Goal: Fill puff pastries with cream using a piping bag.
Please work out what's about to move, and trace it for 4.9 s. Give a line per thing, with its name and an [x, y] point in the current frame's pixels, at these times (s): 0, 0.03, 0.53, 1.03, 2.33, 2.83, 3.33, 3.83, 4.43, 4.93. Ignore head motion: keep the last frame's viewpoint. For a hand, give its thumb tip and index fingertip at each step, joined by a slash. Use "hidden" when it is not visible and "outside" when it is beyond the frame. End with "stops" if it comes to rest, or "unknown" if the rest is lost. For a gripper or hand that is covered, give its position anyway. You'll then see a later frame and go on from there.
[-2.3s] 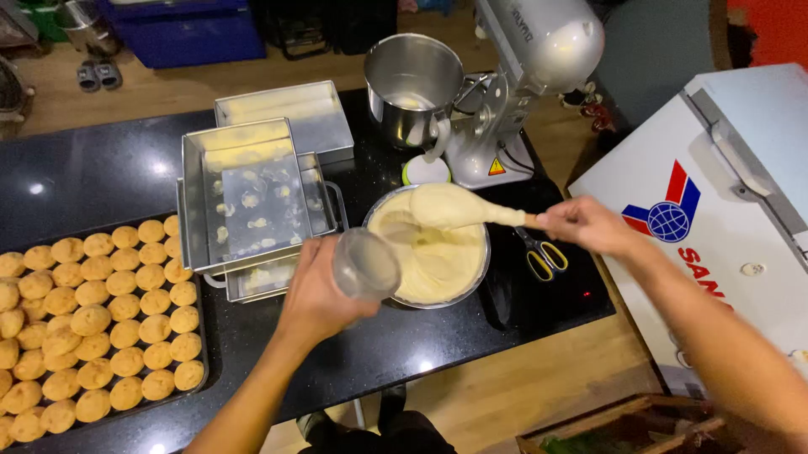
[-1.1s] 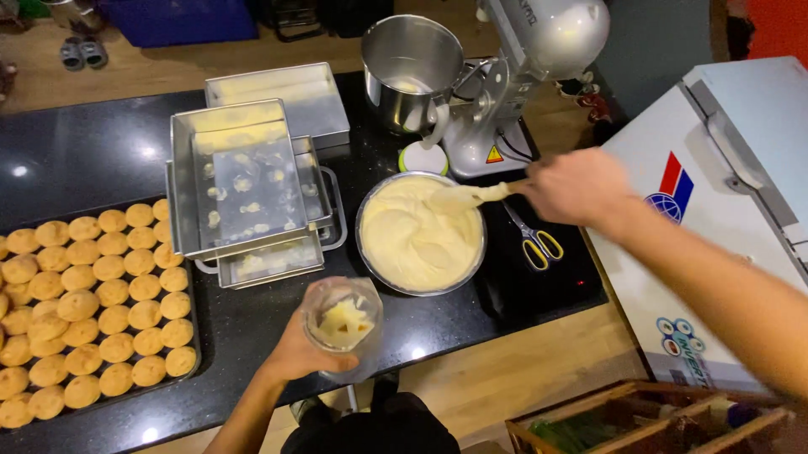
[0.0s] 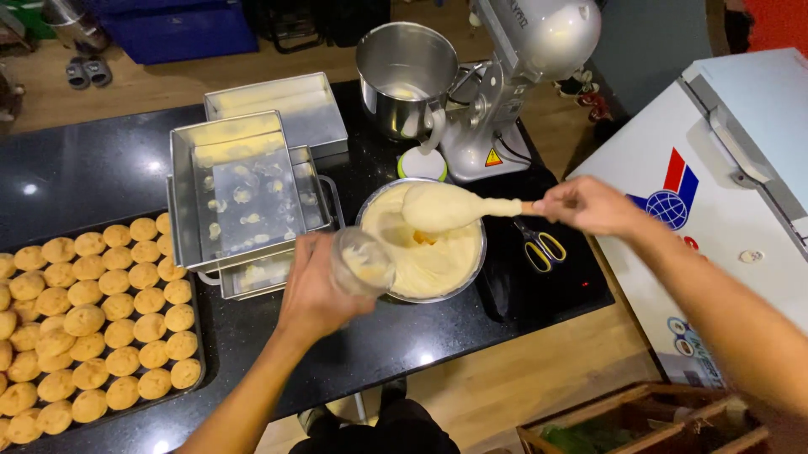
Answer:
wooden spatula: [486, 207] [487, 205] [460, 260] [495, 247] [481, 243] [454, 270] [438, 295] [464, 223] [490, 262] [503, 234]
clear plastic cup: [360, 266] [365, 262] [423, 301] [355, 325] [345, 276] [401, 319] [374, 347] [331, 372] [389, 348] [347, 300]
clear piping bag: [364, 262] [369, 257] [416, 268] [364, 293] [353, 260] [407, 275] [376, 292] [345, 352] [398, 339] [354, 283]
left hand: [369, 305]/[344, 237] [371, 299]/[343, 232] [435, 310]/[402, 240] [384, 330]/[352, 268] [367, 301]/[323, 238] [427, 315]/[391, 241] [398, 313]/[383, 265] [349, 400]/[346, 315] [390, 380]/[396, 302] [363, 328]/[334, 259]
right hand: [537, 210]/[550, 225] [542, 206]/[554, 219] [493, 231]/[520, 214] [590, 208]/[618, 180] [528, 245]/[541, 261] [493, 233]/[526, 206] [526, 257]/[536, 230] [498, 220]/[515, 221] [510, 267]/[533, 283] [548, 245]/[557, 266]

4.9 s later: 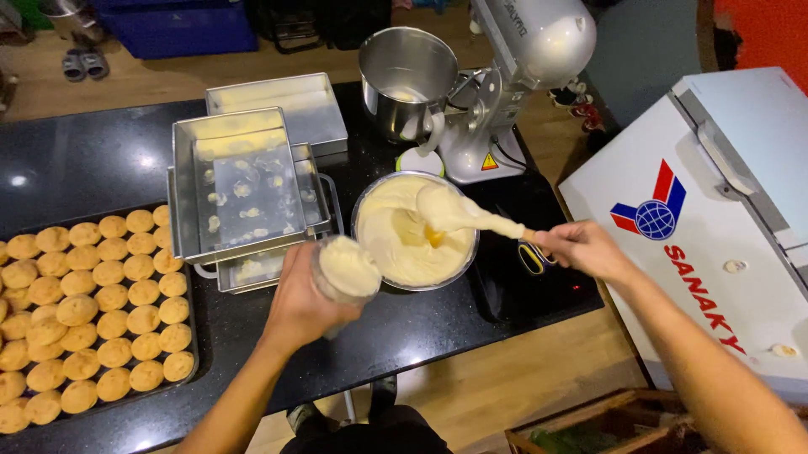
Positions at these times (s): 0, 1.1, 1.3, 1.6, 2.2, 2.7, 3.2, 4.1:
wooden spatula: [495, 223] [462, 238] [466, 246] [484, 251] stops
clear plastic cup: [343, 276] [330, 323] [345, 333] [344, 331] [353, 337] [337, 337] stops
clear piping bag: [347, 269] [339, 314] [354, 329] [353, 331] [361, 333] [354, 335] [308, 303] [332, 256]
left hand: [355, 313]/[328, 244] [356, 354]/[329, 286] [372, 357]/[340, 307] [366, 373]/[324, 298] [316, 346]/[325, 358] [304, 348]/[321, 352] [194, 308]/[196, 304] [411, 230]/[371, 199]
right hand: [538, 237]/[546, 258] [473, 239]/[500, 231] [490, 241]/[509, 258] [540, 275]/[511, 284] [389, 313]/[367, 325] [413, 310]/[394, 306] [463, 253]/[439, 254] [335, 228]/[327, 209]

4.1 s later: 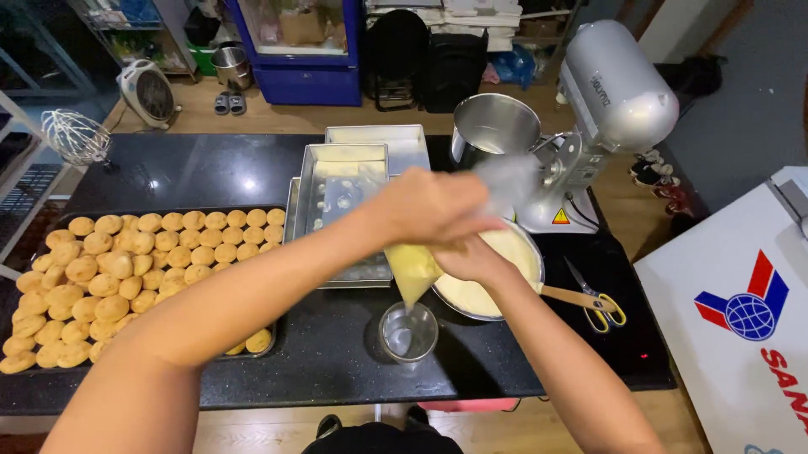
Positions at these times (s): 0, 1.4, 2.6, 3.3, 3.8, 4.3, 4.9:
clear piping bag: [418, 259] [416, 281] [475, 239] [482, 245] [475, 300] outside outside
yellow and black scissors: [593, 299] [593, 299] [593, 299] [593, 299] [593, 321] outside outside
left hand: [495, 236]/[465, 208] [395, 307]/[446, 292] [497, 242]/[493, 219] [475, 186]/[482, 202] [440, 239]/[451, 256] [538, 412]/[543, 424] [487, 441]/[491, 447]
right hand: [418, 241]/[413, 226] [404, 210]/[363, 201] [506, 195]/[488, 178] [624, 278]/[626, 283] [588, 338]/[601, 345] outside outside

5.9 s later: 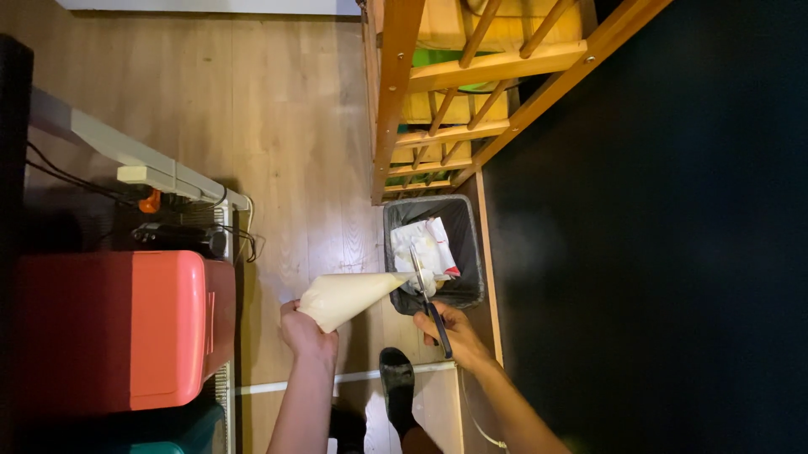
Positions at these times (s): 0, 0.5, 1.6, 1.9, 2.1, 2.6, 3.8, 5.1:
clear piping bag: [343, 298] [346, 298] [364, 329] [323, 307] [60, 400] outside outside outside
yellow and black scissors: [428, 304] [430, 306] [435, 330] [367, 332] [314, 333] [143, 335] stops
left hand: [295, 298]/[299, 298] [300, 299]/[304, 299] [318, 331]/[333, 315] [248, 335]/[253, 323] outside outside outside outside
right hand: [417, 316]/[422, 325] [418, 316]/[423, 326] [426, 333]/[432, 334] [342, 347]/[342, 331] [143, 380]/[144, 365] outside outside outside

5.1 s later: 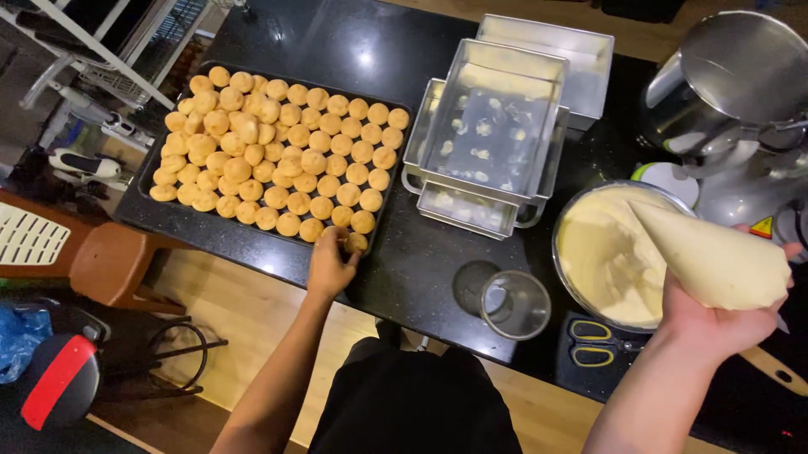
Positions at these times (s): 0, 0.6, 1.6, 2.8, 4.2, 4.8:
clear piping bag: [713, 259] [627, 236] [643, 263] [735, 325] [723, 321] [730, 332]
round golden puff pastry: [356, 245] [360, 247] [508, 219] [605, 258] [610, 260] [618, 268]
left hand: [359, 253]/[344, 233] [361, 247]/[348, 229] [495, 228]/[512, 199] [619, 278]/[621, 247] [622, 277]/[621, 247] [631, 284]/[631, 259]
right hand: [778, 280]/[782, 266] [695, 232]/[692, 206] [776, 290]/[738, 291] outside outside outside

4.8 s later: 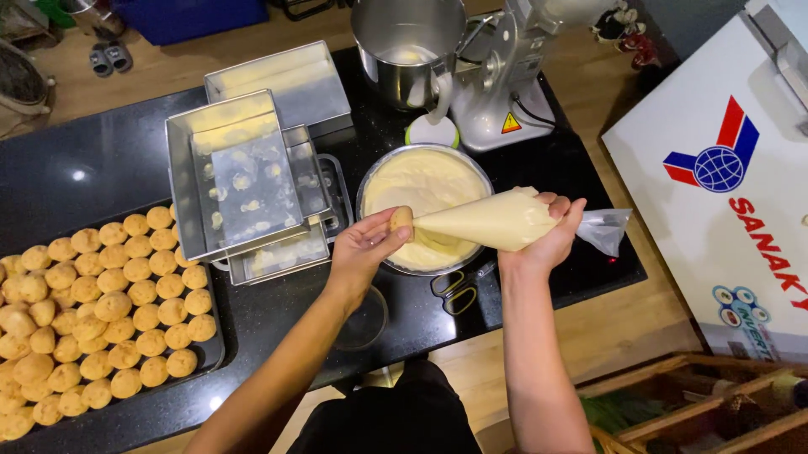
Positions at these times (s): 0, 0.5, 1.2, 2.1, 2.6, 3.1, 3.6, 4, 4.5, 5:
clear piping bag: [499, 219] [502, 221] [539, 227] [518, 207] [492, 189] [442, 195] [410, 199] [375, 218] [357, 236] [369, 238]
round golden puff pastry: [401, 223] [402, 221] [409, 236] [251, 201] [268, 215] stops
round golden puff pastry: [202, 328] [202, 328] [202, 328] [202, 328] [202, 328] [202, 328] [194, 322] [197, 312] [238, 284] [261, 278]
left hand: [405, 234]/[403, 212] [406, 233]/[402, 210] [409, 246]/[408, 221] [266, 205]/[245, 185] [189, 196]/[192, 181] [204, 324]/[177, 312] [200, 323]/[174, 312] [196, 317]/[175, 314] [209, 300]/[229, 270] [249, 292]/[257, 261]
right hand: [585, 201]/[554, 219] [585, 206]/[555, 222] [649, 233]/[602, 236] [621, 205]/[578, 211] [570, 168]/[545, 195] [505, 166]/[482, 189] [471, 164]/[444, 188] [444, 172]/[412, 196] [441, 184]/[407, 215] [453, 166]/[427, 223]

